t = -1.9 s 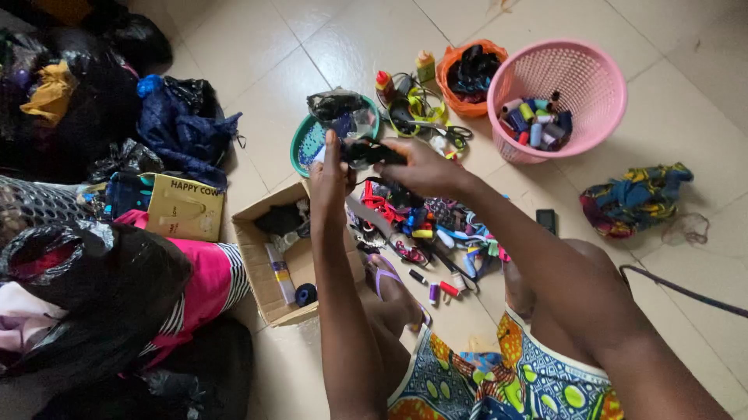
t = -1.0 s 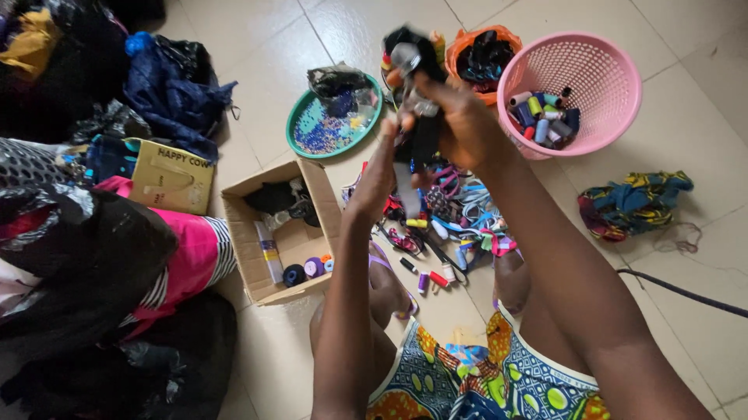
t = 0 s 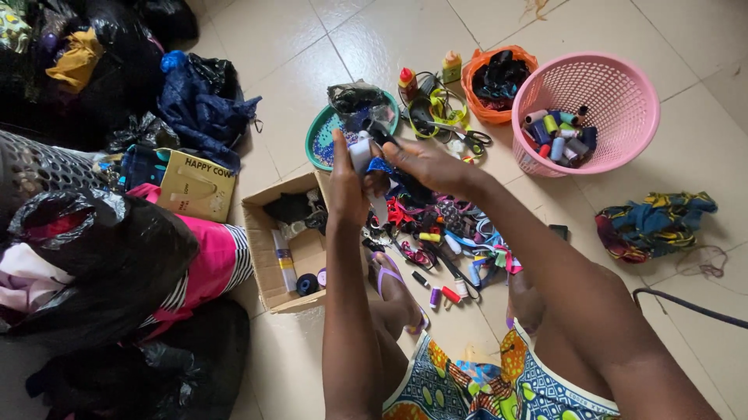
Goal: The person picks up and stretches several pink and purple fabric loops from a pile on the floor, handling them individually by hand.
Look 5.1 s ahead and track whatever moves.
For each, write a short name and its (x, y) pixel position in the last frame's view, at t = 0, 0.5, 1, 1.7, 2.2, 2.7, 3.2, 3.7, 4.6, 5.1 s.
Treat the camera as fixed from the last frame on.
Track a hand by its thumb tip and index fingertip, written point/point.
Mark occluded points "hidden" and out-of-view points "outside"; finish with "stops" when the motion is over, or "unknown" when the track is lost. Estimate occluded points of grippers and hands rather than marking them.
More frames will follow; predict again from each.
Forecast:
bunch of black, blue and white fabric scraps: (376, 154) (376, 158) (388, 144) (384, 131) (354, 162) (423, 172) (480, 101) (486, 73) (470, 87) (470, 87)
long magenta fabric strip: hidden hidden hidden (424, 189) (424, 189) (424, 189) (424, 189) (424, 189) (392, 157) (441, 109)
left hand: (334, 134)/(375, 157) (333, 132)/(363, 139) (360, 143)/(381, 134) (353, 143)/(375, 139) (319, 143)/(334, 143) (414, 196)/(380, 170) (380, 197)/(357, 177) (357, 176)/(337, 155) (381, 138)/(374, 140) (386, 149)/(384, 156)
right hand: (384, 147)/(365, 150) (374, 188)/(379, 181) (377, 167)/(383, 170) (369, 186)/(376, 174) (378, 149)/(346, 161) (417, 170)/(415, 164) (475, 109)/(485, 86) (472, 97)/(481, 66) (392, 159)/(391, 158) (503, 65)/(501, 51)

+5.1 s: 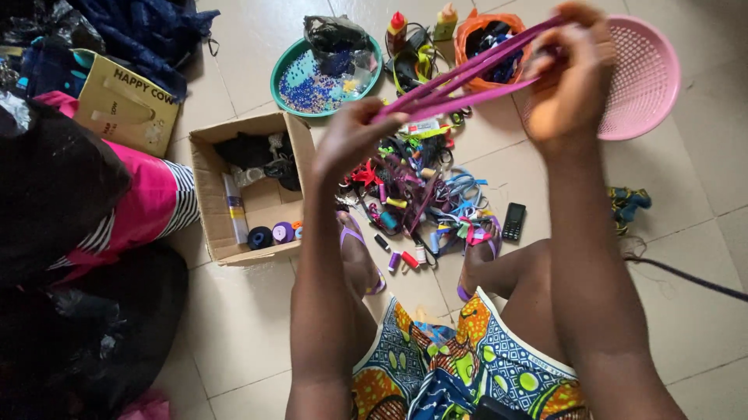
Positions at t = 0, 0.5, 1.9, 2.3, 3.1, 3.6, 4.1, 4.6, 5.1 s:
long magenta fabric strip: (470, 77) (435, 103) (386, 115) (409, 90) (409, 104) (405, 101) (405, 109) (412, 109) (402, 107)
left hand: (407, 116)/(399, 124) (262, 84)/(276, 119) (362, 105)/(374, 129) (365, 109)/(374, 134) (393, 124)/(407, 124) (402, 127)/(414, 119) (390, 117)/(411, 122) (413, 125)/(423, 128) (390, 114)/(404, 105)
right hand: (564, 33)/(567, 14) (644, 17)/(643, 5) (404, 124)/(397, 123) (447, 68)/(440, 75) (428, 98)/(414, 85) (423, 101)/(411, 94) (422, 103)/(414, 94) (421, 103)/(416, 97) (401, 125)/(391, 117)

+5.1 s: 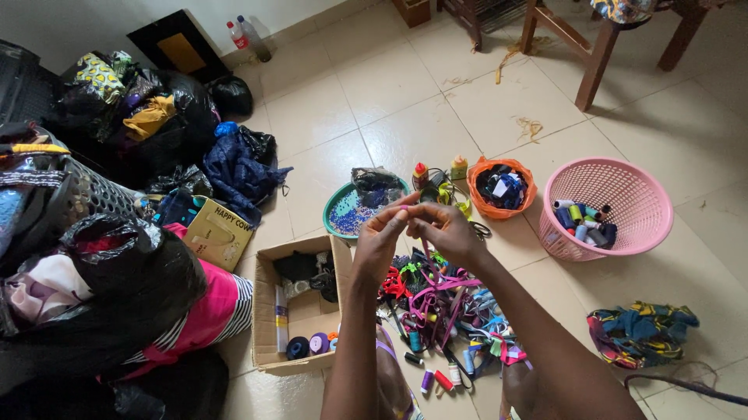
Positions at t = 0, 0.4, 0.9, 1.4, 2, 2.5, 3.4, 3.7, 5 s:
long magenta fabric strip: (411, 212) (407, 208) (408, 208) (415, 210) (414, 209) (411, 215) (407, 216) (401, 215) (433, 201)
left hand: (402, 215)/(412, 209) (401, 212)/(407, 202) (405, 214)/(414, 202) (412, 218)/(415, 207) (405, 211)/(418, 220) (405, 212)/(418, 200) (390, 203)/(413, 200) (385, 202)/(400, 203) (414, 222)/(417, 217)
right hand: (411, 224)/(404, 218) (411, 225)/(404, 226) (416, 220)/(407, 228) (430, 206)/(410, 212) (432, 209)/(422, 205) (419, 215)/(405, 214) (415, 220)/(414, 214) (413, 222)/(407, 212) (458, 183)/(437, 183)

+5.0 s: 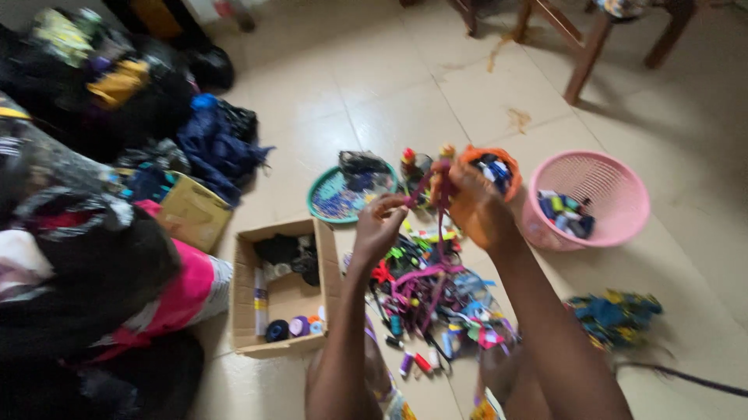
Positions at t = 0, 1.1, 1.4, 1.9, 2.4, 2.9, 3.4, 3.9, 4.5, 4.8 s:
long magenta fabric strip: (430, 187) (391, 199) (396, 200) (395, 202) (392, 200) (380, 200) (370, 192) (393, 196) (428, 175) (408, 162)
left hand: (409, 207)/(412, 203) (376, 183)/(396, 177) (386, 189)/(405, 181) (384, 188)/(406, 179) (377, 190)/(400, 180) (362, 184)/(394, 179) (350, 185)/(371, 186) (376, 194)/(388, 181) (408, 210)/(417, 213) (283, 189)/(294, 203)
right hand: (458, 169)/(437, 169) (410, 196)/(402, 185) (401, 202)/(393, 192) (400, 207)/(393, 195) (397, 218)/(391, 188) (398, 211)/(395, 203) (386, 217)/(383, 208) (404, 206)/(392, 202) (464, 159)/(438, 149) (553, 133)/(538, 123)

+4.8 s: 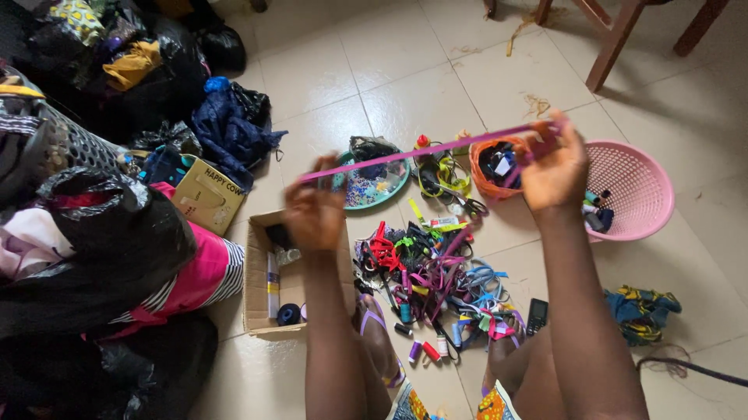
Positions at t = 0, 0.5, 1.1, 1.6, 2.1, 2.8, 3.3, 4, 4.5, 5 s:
long magenta fabric strip: (421, 152) (386, 214) (410, 200) (405, 195) (399, 192) (397, 194) (386, 187) (383, 180) (412, 177) (439, 171)
left hand: (295, 178)/(306, 191) (360, 180)/(377, 168) (396, 180)/(421, 175) (390, 178)/(417, 172) (381, 175)/(414, 175) (382, 179)/(407, 175) (365, 174)/(391, 182) (368, 175)/(387, 167) (400, 190)/(406, 178) (415, 191)/(430, 199)
right hand: (572, 123)/(557, 112) (404, 222)/(399, 217) (413, 199)/(406, 187) (408, 207)/(401, 186) (414, 200)/(412, 192) (411, 203)/(406, 193) (407, 202)/(399, 191) (397, 214)/(392, 201) (436, 183)/(419, 177) (486, 150)/(459, 145)

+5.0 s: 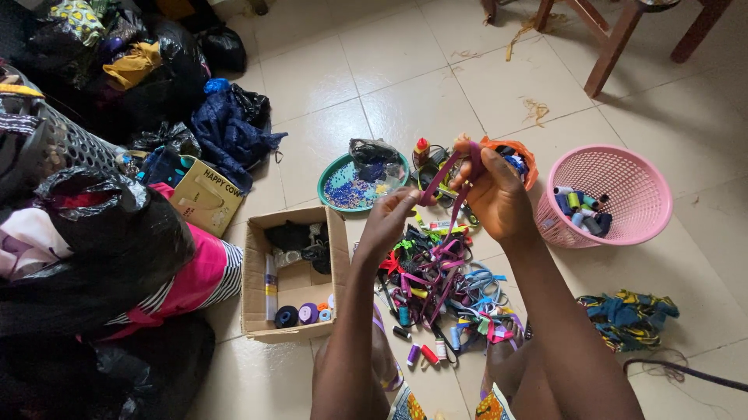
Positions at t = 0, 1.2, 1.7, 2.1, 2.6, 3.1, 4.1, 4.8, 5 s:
long magenta fabric strip: (442, 173) (411, 191) (413, 200) (404, 194) (393, 189) (386, 186) (450, 160) (410, 195) (419, 194)
left hand: (417, 192)/(431, 201) (395, 183)/(413, 169) (400, 180)/(422, 174) (385, 177)/(413, 174) (378, 176)/(409, 174) (372, 178)/(392, 177) (398, 201)/(405, 200) (404, 188)/(410, 187) (417, 189)/(426, 191)
right hand: (489, 153)/(462, 147) (438, 196)/(433, 189) (414, 199)/(409, 188) (408, 207)/(408, 186) (409, 203)/(401, 190) (402, 211)/(398, 200) (525, 134)/(498, 128) (426, 196)/(427, 180) (426, 194)/(415, 183)

